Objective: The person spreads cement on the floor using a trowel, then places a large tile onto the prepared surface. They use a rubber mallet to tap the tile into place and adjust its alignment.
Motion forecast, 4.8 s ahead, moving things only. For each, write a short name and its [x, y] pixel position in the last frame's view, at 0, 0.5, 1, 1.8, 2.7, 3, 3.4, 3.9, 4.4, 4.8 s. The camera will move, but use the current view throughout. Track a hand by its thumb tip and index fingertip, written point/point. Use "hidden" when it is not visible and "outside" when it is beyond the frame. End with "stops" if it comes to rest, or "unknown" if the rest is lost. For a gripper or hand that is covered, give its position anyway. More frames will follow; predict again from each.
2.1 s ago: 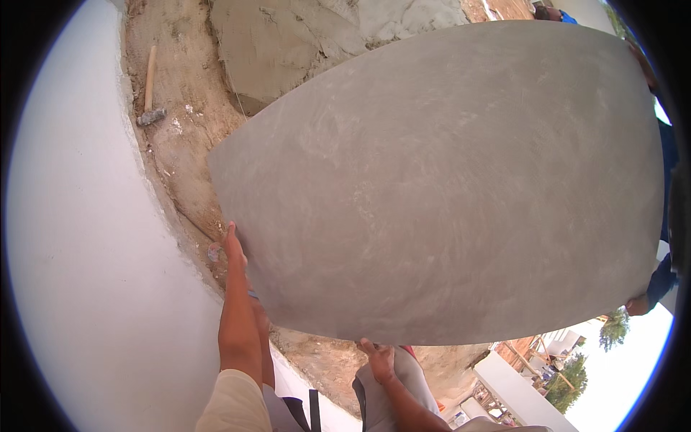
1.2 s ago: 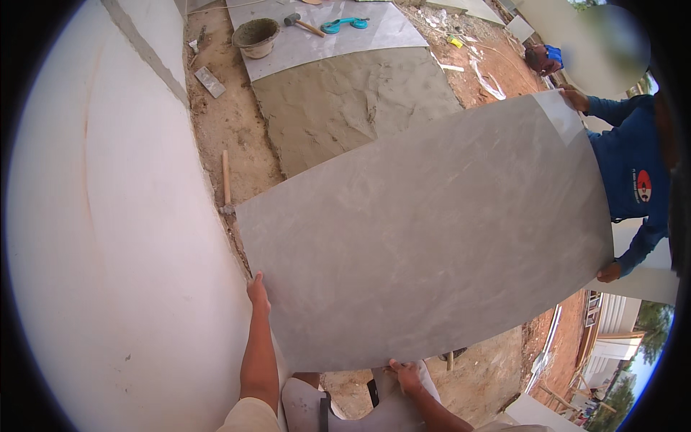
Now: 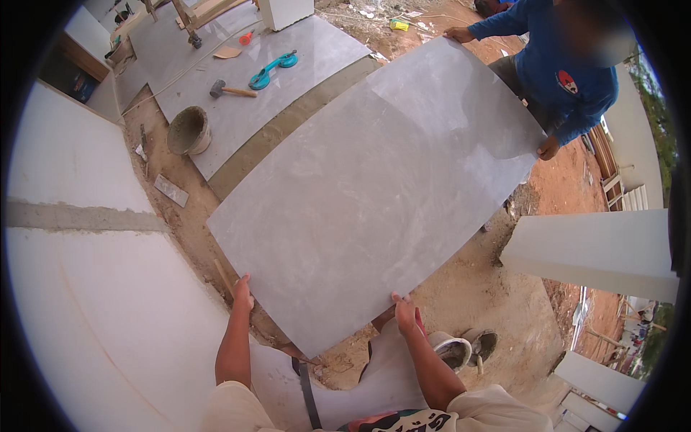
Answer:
large grey floor tile: [383, 189] [353, 171] [344, 160] [338, 158] [333, 158] [332, 157] [325, 161] [336, 161] stops
left hand: [248, 274]/[250, 275] [243, 242]/[244, 243] [242, 221]/[244, 220] [241, 216]/[243, 216] [239, 215]/[240, 214] [240, 215]/[241, 216] [240, 215]/[240, 218] stops
right hand: [396, 292]/[394, 294] [376, 250]/[372, 255] [359, 226]/[357, 231] [354, 216]/[354, 222] stops

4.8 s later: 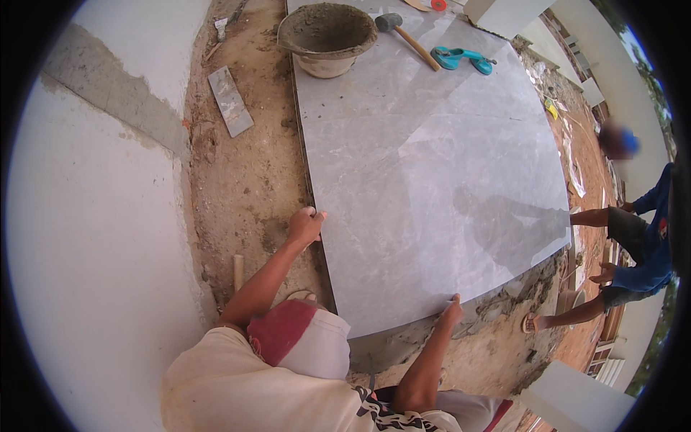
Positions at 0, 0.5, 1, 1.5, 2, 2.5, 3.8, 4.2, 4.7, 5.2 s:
large grey floor tile: [445, 207] [443, 205] [431, 204] [436, 212] stops
rubber mallet with wooden handle: [405, 36] [405, 36] [405, 36] [405, 36] [405, 36] [405, 38] [514, 313] [513, 294] [525, 301] [576, 298]
left hand: [325, 213]/[319, 222] [322, 213]/[316, 222] [355, 150]/[342, 133] [368, 139]/[356, 114] [415, 96]/[412, 73] [421, 60]/[433, 51] [433, 246]/[448, 225] [438, 241]/[449, 220] [438, 237]/[448, 216] [465, 263]/[473, 239]
right hand: [457, 295]/[449, 300] [452, 296]/[447, 302] [443, 299]/[445, 310] [451, 248]/[470, 248] [437, 176]/[454, 173] [435, 177]/[452, 173] [509, 309]/[506, 302] [515, 292]/[509, 284] [524, 295]/[517, 290] [569, 289]/[565, 288]

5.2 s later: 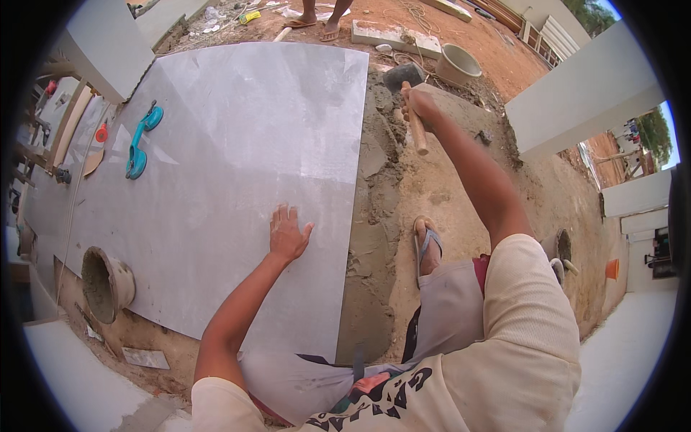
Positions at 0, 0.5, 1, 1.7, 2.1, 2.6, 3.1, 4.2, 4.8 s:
rubber mallet with wooden handle: [409, 97] [403, 76] [389, 71] [380, 71] [332, 87] [322, 77] [291, 67] [262, 56] [260, 12]
left hand: [311, 226]/[292, 206] [352, 199]/[330, 180] [350, 204]/[331, 182] [357, 197]/[329, 176] [358, 193]/[321, 171] [353, 190]/[314, 169] [288, 153]/[255, 154] [280, 152]/[249, 156] [279, 155]/[248, 160]
right hand: [403, 92]/[401, 97] [396, 74]/[395, 76] [380, 66]/[374, 70] [373, 79]/[371, 82] [330, 101]/[329, 89] [322, 93]/[322, 88] [291, 76]/[297, 73] [263, 61]/[272, 65] [265, 35]/[271, 41]

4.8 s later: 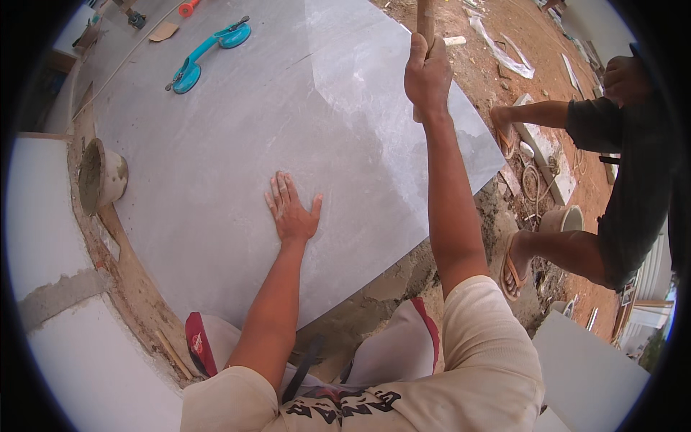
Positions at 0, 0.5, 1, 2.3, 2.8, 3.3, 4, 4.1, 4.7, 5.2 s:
rubber mallet with wooden handle: [425, 22] [436, 89] [466, 118] [350, 108] [336, 120] [136, 175] [143, 233] [123, 213] [185, 142] [367, 121]
right hand: [412, 53]/[415, 65] [422, 111]/[429, 114] [468, 118]/[470, 129] [352, 130]/[364, 136] [336, 140]/[353, 140] [158, 217]/[170, 200] [160, 244]/[168, 232] [147, 237]/[157, 225] [189, 175]/[208, 179] [346, 140]/[345, 143]

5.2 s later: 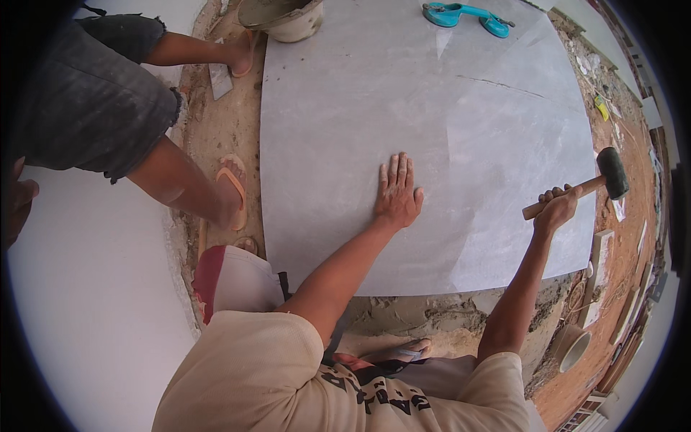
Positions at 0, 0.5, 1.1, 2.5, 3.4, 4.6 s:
rubber mallet with wooden handle: [585, 188] [536, 172] [512, 164] [491, 174] [356, 276] [303, 300]
left hand: [421, 189]/[407, 160] [418, 194]/[413, 164] [416, 189]/[410, 159] [384, 154]/[372, 124] [391, 160]/[379, 124] [384, 149]/[375, 119]
right hand: [570, 187]/[557, 185] [522, 175]/[510, 180] [500, 180]/[491, 192] [477, 182]/[482, 197] [345, 288]/[357, 295] [302, 316]/[318, 316]

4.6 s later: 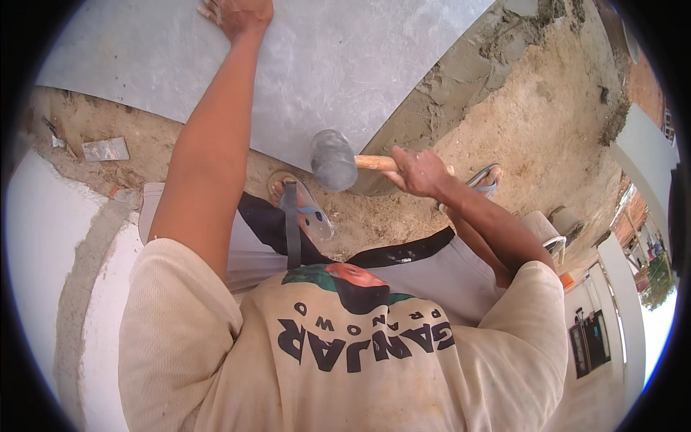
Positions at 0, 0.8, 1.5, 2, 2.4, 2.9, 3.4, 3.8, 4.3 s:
rubber mallet with wooden handle: [365, 162] [435, 18] hidden hidden hidden hidden hidden hidden hidden
right hand: [382, 176]/[394, 159] [437, 38]/[450, 43] unknown

